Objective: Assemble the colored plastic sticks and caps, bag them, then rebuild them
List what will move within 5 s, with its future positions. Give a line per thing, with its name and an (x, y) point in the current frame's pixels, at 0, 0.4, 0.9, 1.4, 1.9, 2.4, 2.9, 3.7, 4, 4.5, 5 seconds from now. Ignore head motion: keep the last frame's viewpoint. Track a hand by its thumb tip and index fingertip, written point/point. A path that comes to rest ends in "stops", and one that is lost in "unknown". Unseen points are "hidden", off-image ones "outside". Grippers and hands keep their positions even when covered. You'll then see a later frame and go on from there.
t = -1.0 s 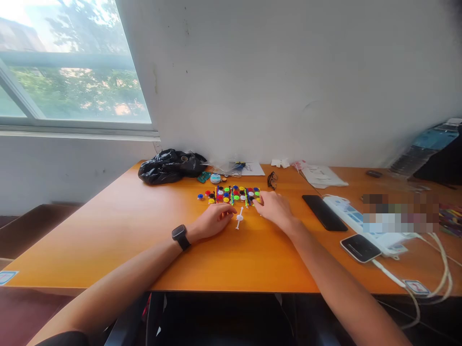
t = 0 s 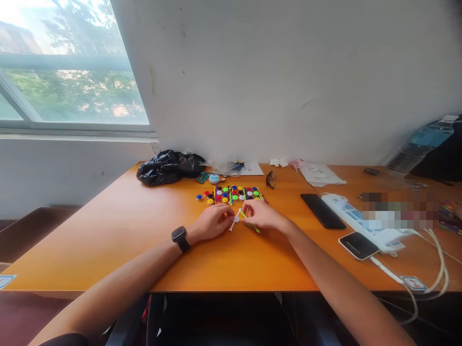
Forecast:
white stick with cap: (236, 219) (237, 219) (240, 214) (244, 216) (241, 214) (246, 215) (255, 213) (259, 216) stops
green stick with cap: (250, 222) (247, 218) (247, 215) (250, 215) (250, 215) (252, 216) (258, 209) (264, 213) (267, 216) stops
black stick: (214, 196) (214, 196) (214, 196) (214, 196) (214, 196) (214, 196) (214, 196) (214, 197) (214, 197) (220, 185) (227, 187)
left hand: (232, 217)/(233, 219) (234, 220)/(235, 220) (233, 221)/(240, 218) (231, 217)/(236, 215) (218, 203)/(216, 195) (209, 201)/(212, 197) (211, 193)/(209, 192) (213, 206)/(208, 210) (212, 207)/(208, 211) (219, 196)/(215, 201) (226, 205)/(224, 207)
right hand: (243, 222)/(245, 215) (239, 209)/(244, 209) (240, 215)/(243, 214) (246, 216)/(249, 216) (242, 215)/(246, 214) (249, 218)/(250, 216) (257, 216)/(260, 212) (229, 233)/(238, 227) (229, 235)/(237, 237) (225, 225)/(221, 220) (229, 214)/(223, 198)

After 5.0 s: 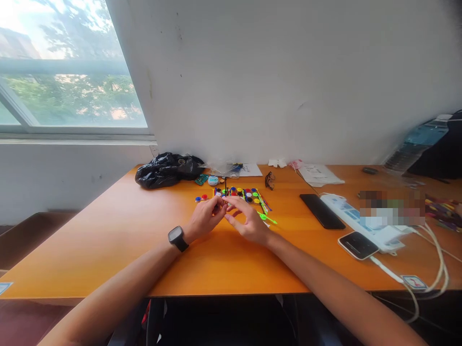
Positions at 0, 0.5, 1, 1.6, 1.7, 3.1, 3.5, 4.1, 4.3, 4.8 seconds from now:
black stick: (226, 189) (226, 194) (241, 195) (238, 202) (235, 205) (229, 206) (228, 208) (229, 208) (230, 211) (228, 207)
black cap: hidden (218, 205) (223, 208) (226, 206) (226, 208) (225, 206) (227, 209) (228, 208) (231, 210) (228, 207)
left hand: (225, 207)/(224, 209) (226, 204)/(226, 200) (234, 214)/(226, 208) (232, 211)/(228, 206) (232, 213)/(228, 207) (227, 211)/(231, 206) (224, 214)/(229, 210) (226, 214)/(230, 211) (228, 208)/(230, 207) (227, 204)/(226, 203)
right hand: (228, 216)/(222, 200) (234, 204)/(233, 203) (241, 198)/(240, 202) (238, 199)/(237, 212) (237, 201)/(237, 212) (230, 209)/(228, 210) (230, 211)/(228, 210) (233, 209)/(229, 211) (238, 205)/(233, 208) (238, 202)/(233, 194)

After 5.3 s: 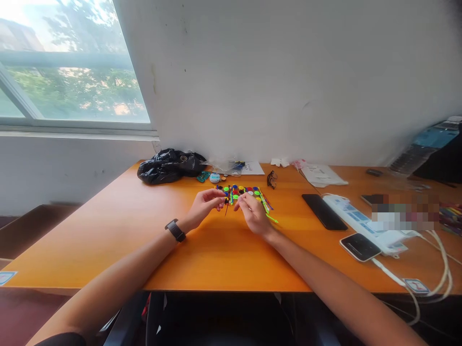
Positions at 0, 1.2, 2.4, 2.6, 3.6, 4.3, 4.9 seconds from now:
black stick: (227, 204) (229, 206) (230, 216) stops
black cap: (227, 202) (229, 206) (230, 216) stops
left hand: (226, 199)/(225, 198) (230, 207)/(230, 208) (223, 198)/(225, 197) (225, 200)/(226, 199) (226, 201)/(227, 196) (205, 191)/(208, 188) (210, 195)/(213, 193)
right hand: (238, 197)/(236, 210) (230, 210)/(227, 209) (235, 199)/(234, 203) (236, 198)/(234, 201) (241, 192)/(239, 207) (240, 195)/(241, 205) (231, 212)/(228, 207)

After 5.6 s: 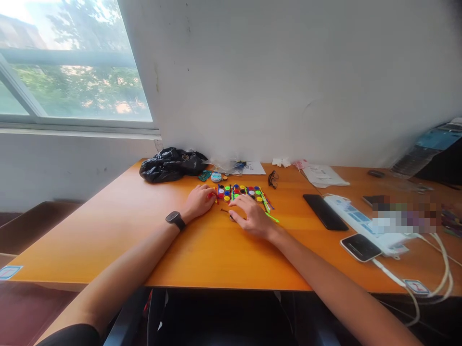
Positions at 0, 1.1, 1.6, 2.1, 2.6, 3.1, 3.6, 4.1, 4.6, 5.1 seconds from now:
black stick: (230, 213) (234, 216) (230, 212) (231, 215) (231, 213) (231, 213) (232, 214) (233, 214) (244, 214) (255, 210)
black cap: (232, 215) hidden hidden hidden hidden hidden hidden (237, 216) (246, 214) hidden
red stick: hidden (210, 196) (213, 191) (212, 191) (213, 192) (213, 191) (211, 193) (212, 195) (216, 196) (226, 201)
left hand: (215, 196)/(218, 197) (208, 187)/(209, 190) (210, 192)/(212, 194) (212, 192)/(214, 194) (211, 192)/(214, 194) (211, 192)/(214, 194) (211, 193)/(214, 195) (206, 188)/(208, 190) (218, 195)/(221, 196) (225, 202)/(227, 203)
right hand: (232, 212)/(229, 208) (231, 213)/(230, 211) (231, 214)/(230, 213) (230, 214)/(230, 214) (231, 214)/(230, 214) (230, 214)/(230, 215) (230, 215)/(230, 215) (231, 216)/(229, 216) (245, 215)/(245, 217) (256, 209)/(253, 206)

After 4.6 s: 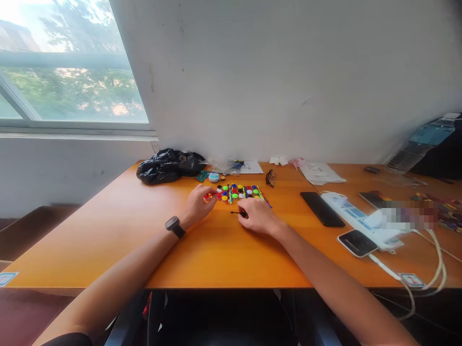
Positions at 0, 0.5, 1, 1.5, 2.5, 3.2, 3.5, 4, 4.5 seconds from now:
black stick: (242, 213) (253, 209) (271, 212) (271, 212) (271, 212) (271, 212) (271, 212) hidden hidden
red stick: (214, 196) (223, 201) (229, 206) (225, 205) (241, 196) (227, 214) (228, 213) stops
left hand: (215, 195)/(218, 196) (223, 202)/(225, 203) (226, 203)/(226, 205) (207, 192)/(206, 193) (233, 214)/(226, 209) (232, 216)/(232, 216) stops
right hand: (243, 215)/(243, 216) (254, 208)/(251, 206) (231, 209)/(229, 214) (232, 211)/(234, 219) (242, 198)/(240, 200) (237, 210)/(241, 217) (237, 212)/(239, 218) (236, 211)/(238, 214) (236, 210)/(237, 212)

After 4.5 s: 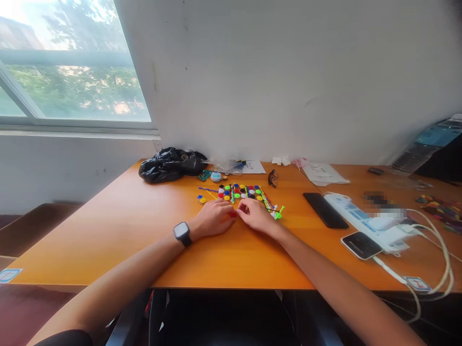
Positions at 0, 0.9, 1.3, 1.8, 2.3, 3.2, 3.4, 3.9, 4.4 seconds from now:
blue stick: (208, 189) (208, 189) (213, 193) hidden hidden hidden hidden (219, 196) (223, 203)
blue cap: (200, 197) (200, 197) (200, 197) (200, 197) (200, 197) hidden hidden hidden (222, 212)
left hand: (234, 217)/(235, 218) (201, 188)/(206, 184) (208, 195)/(213, 193) (205, 193)/(206, 194) (196, 179)/(197, 178) (201, 192)/(197, 190) (199, 188)/(196, 187) (220, 194)/(215, 195) (227, 204)/(223, 207)
right hand: (238, 210)/(240, 212) (240, 196)/(250, 210) (238, 198)/(247, 211) (237, 201)/(246, 213) (237, 200)/(246, 213) (235, 205)/(240, 214) (235, 205)/(240, 214) (240, 200)/(242, 207) (234, 213)/(233, 214)

